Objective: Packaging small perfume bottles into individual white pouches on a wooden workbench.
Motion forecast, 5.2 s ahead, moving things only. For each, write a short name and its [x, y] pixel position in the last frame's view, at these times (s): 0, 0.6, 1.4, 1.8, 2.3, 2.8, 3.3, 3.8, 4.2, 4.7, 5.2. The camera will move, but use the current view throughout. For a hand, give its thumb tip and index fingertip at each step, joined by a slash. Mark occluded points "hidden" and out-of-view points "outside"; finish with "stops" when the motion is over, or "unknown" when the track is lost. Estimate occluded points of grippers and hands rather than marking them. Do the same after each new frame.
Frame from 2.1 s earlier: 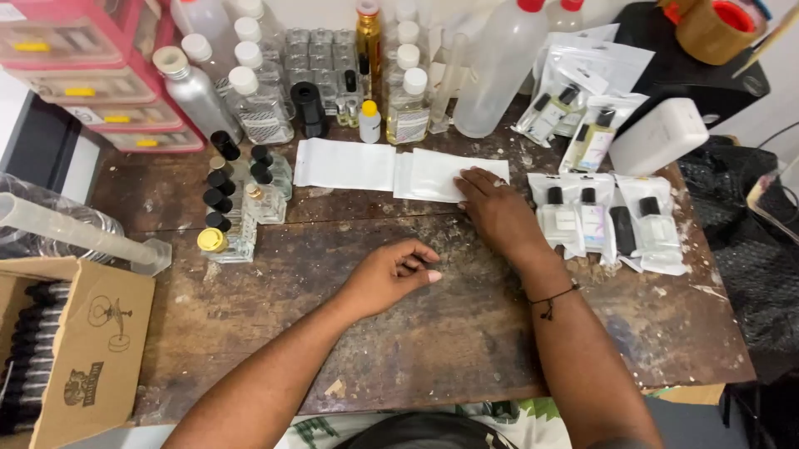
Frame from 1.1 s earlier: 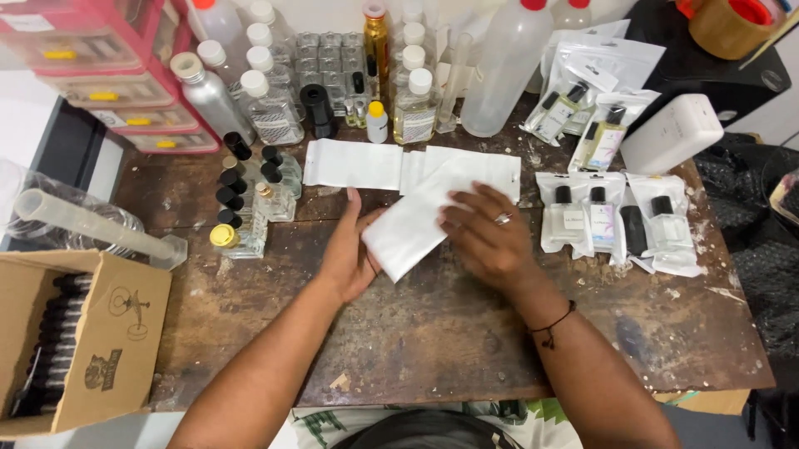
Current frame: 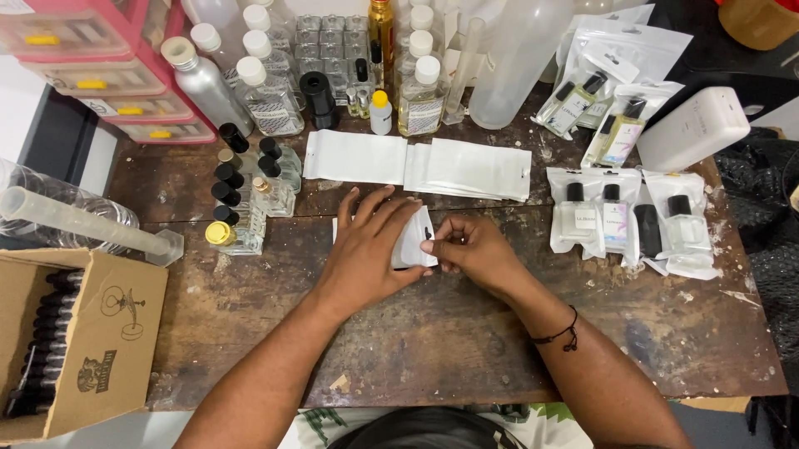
white zip pouch: [390, 238] [394, 251] [399, 261] [398, 261] [387, 261] [390, 263] [368, 259] [359, 261] [385, 260] [386, 240] [392, 245]
glass perfume bottle with gold sprayer: [272, 196] [272, 196] [272, 196] [272, 196] [272, 196] [272, 196] [272, 196] [281, 204] [361, 197] [480, 223] [462, 242]
left hand: [422, 268]/[419, 205] [436, 282]/[442, 228] [439, 285]/[444, 240] [436, 283]/[442, 235] [432, 281]/[430, 241] [433, 282]/[429, 249] [433, 280]/[420, 276] [423, 265]/[407, 276] [428, 281]/[420, 252] [421, 260]/[415, 207] [422, 263]/[423, 214]
right hand: [427, 247]/[435, 247] [426, 258]/[428, 234] [431, 257]/[428, 249] [429, 263]/[426, 248] [449, 267]/[426, 229] [331, 240]/[323, 201] [282, 203]/[230, 181] [272, 198]/[263, 200] [358, 221]/[336, 176] [468, 244]/[472, 203] [456, 259]/[444, 221]

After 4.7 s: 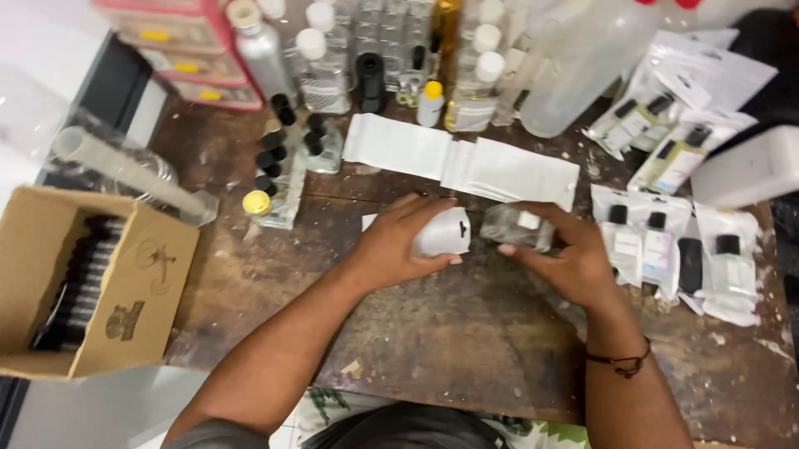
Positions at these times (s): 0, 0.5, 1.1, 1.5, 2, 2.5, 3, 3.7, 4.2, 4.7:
white zip pouch: [422, 234] [428, 240] [424, 245] [423, 249] [427, 251] [424, 246] [403, 228] [390, 246] [389, 244] [424, 245]
glass perfume bottle with gold sprayer: [518, 227] [498, 245] [486, 253] [476, 253] [480, 256] [477, 257] [473, 249] [460, 255] [455, 256] [470, 244]
left hand: [455, 259]/[456, 203] [456, 262]/[464, 212] [456, 265]/[464, 224] [451, 271]/[461, 228] [455, 280]/[459, 236] [449, 286]/[459, 217] [446, 282]/[457, 209] [435, 268]/[438, 229] stops
right hand: [505, 248]/[515, 206] [492, 263]/[485, 221] [487, 273]/[470, 231] [479, 274]/[461, 226] [475, 273]/[467, 237] [469, 273]/[467, 239] [464, 266]/[461, 229] [455, 274]/[456, 239] [444, 275]/[459, 240] [468, 263]/[471, 220]

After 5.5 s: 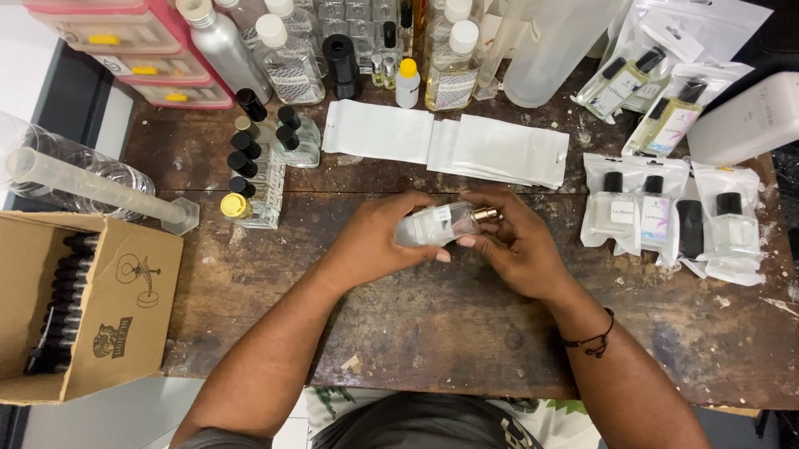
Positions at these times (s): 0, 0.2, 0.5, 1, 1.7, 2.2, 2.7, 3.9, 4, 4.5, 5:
white zip pouch: [415, 231] [408, 281] [433, 278] [438, 277] [439, 276] [438, 270] [437, 268] [442, 218] [441, 218] [442, 226] [448, 227]
glass perfume bottle with gold sprayer: [454, 221] [458, 236] [459, 221] [455, 219] [454, 217] [445, 236] [441, 248] [442, 222] [441, 221] [444, 231] [448, 234]
left hand: [440, 260]/[435, 206] [435, 255]/[439, 228] [451, 247]/[451, 223] [454, 242]/[451, 220] [453, 246]/[449, 214] [453, 242]/[446, 208] [456, 245]/[451, 208] [449, 241]/[437, 194] [450, 238]/[439, 196] [450, 248]/[441, 205] [446, 247]/[438, 210]
right hand: [467, 241]/[468, 196] [477, 243]/[472, 203] [482, 233]/[478, 198] [452, 276]/[464, 198] [451, 271]/[458, 202] [450, 270]/[453, 223] [442, 269]/[445, 238] [433, 257]/[454, 207] [443, 250]/[483, 179] [448, 256]/[459, 222] [454, 261]/[465, 220]

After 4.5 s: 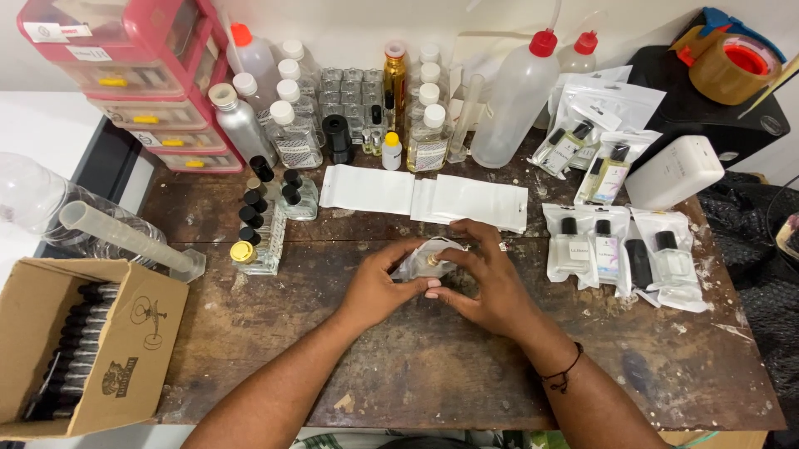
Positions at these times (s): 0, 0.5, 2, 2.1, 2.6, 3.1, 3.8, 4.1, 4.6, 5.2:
white zip pouch: [426, 262] [432, 263] [412, 272] [412, 271] [414, 269] [421, 275] [425, 278] [426, 279] [426, 271] [423, 263]
glass perfume bottle with gold sprayer: [428, 266] [432, 270] [412, 282] [412, 281] [414, 280] [419, 287] [422, 289] [422, 289] [423, 283] [423, 277]
left hand: [434, 281]/[425, 244] [431, 281]/[423, 250] [417, 255]/[409, 245] [417, 256]/[409, 245] [420, 253]/[410, 240] [426, 262]/[421, 251] [428, 264]/[427, 258] [428, 268]/[425, 264] [410, 248]/[411, 250] [413, 247]/[409, 255]
right hand: [432, 289]/[440, 257] [438, 293]/[445, 256] [414, 314]/[417, 254] [412, 310]/[413, 259] [414, 294]/[416, 271] [437, 268]/[439, 258] [435, 270]/[440, 271] [437, 267]/[443, 274] [449, 253]/[451, 258] [435, 260]/[436, 246]

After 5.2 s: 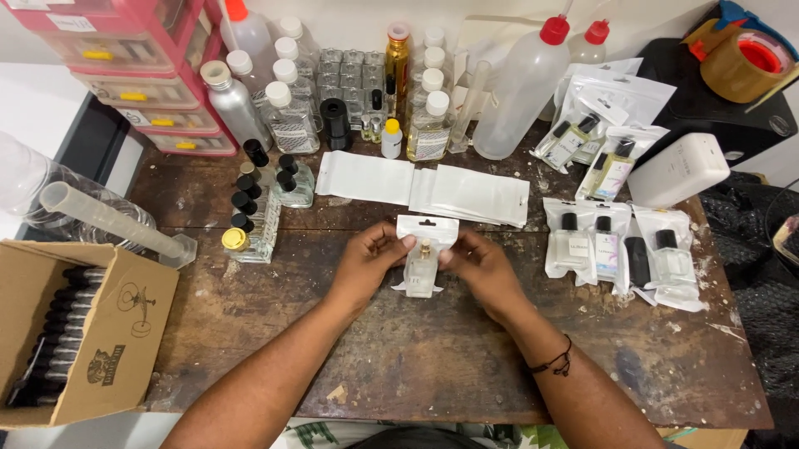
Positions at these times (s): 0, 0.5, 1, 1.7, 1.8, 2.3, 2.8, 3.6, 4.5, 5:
white zip pouch: [422, 254] [423, 258] [424, 273] [431, 267] [432, 263] [422, 251] [454, 229] [606, 228] [588, 229] [583, 226]
glass perfume bottle with gold sprayer: [421, 269] [422, 273] [423, 281] [431, 277] [431, 274] [423, 261] [460, 239] [604, 237] [587, 237] [586, 236]
left hand: [411, 239]/[407, 246] [423, 243]/[417, 240] [421, 253]/[420, 241] [404, 235]/[412, 221] [397, 234]/[407, 216] [425, 260]/[403, 216] [430, 267]/[418, 214] [443, 282]/[446, 258] stops
right hand: [434, 252]/[435, 238] [422, 277]/[426, 238] [433, 252]/[432, 244] [453, 235]/[450, 227] [458, 232]/[453, 225] [450, 241]/[467, 221] [444, 261]/[464, 226] [594, 245]/[618, 226] [572, 232]/[603, 221] [521, 228]/[534, 210]

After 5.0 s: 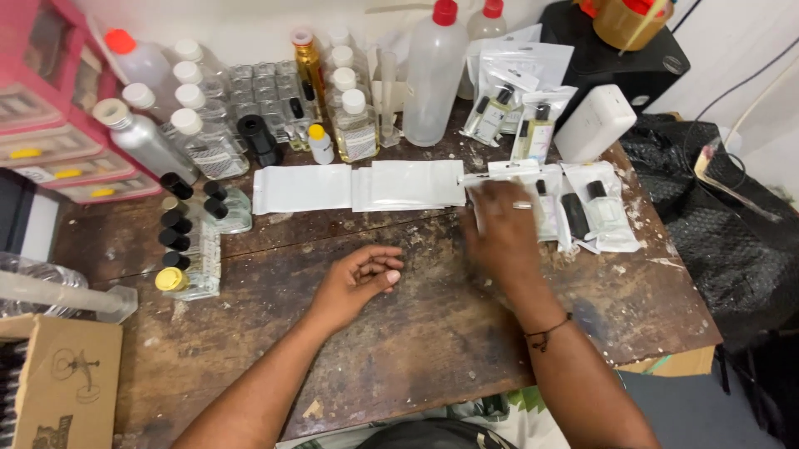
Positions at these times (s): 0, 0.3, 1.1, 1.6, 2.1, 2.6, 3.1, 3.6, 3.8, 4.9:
white zip pouch: [417, 183] [417, 183] [403, 187] [403, 186] [364, 226] [359, 229] [340, 240] [333, 255] [334, 255] [347, 271]
left hand: [396, 276]/[398, 254] [392, 274]/[392, 251] [395, 277]/[395, 255] [394, 275]/[395, 254] [284, 215]/[345, 219] [337, 232]/[333, 220] [361, 259]/[329, 208] [376, 281]/[344, 212] [376, 286]/[349, 218] [386, 295]/[382, 241]
right hand: [459, 207]/[467, 188] [406, 218]/[415, 178] [410, 208]/[413, 203] [414, 203]/[411, 200] [386, 231]/[388, 238] [415, 206]/[406, 190] [385, 237]/[384, 237] [376, 248]/[380, 248] [373, 253]/[377, 253] [377, 263]/[372, 255]

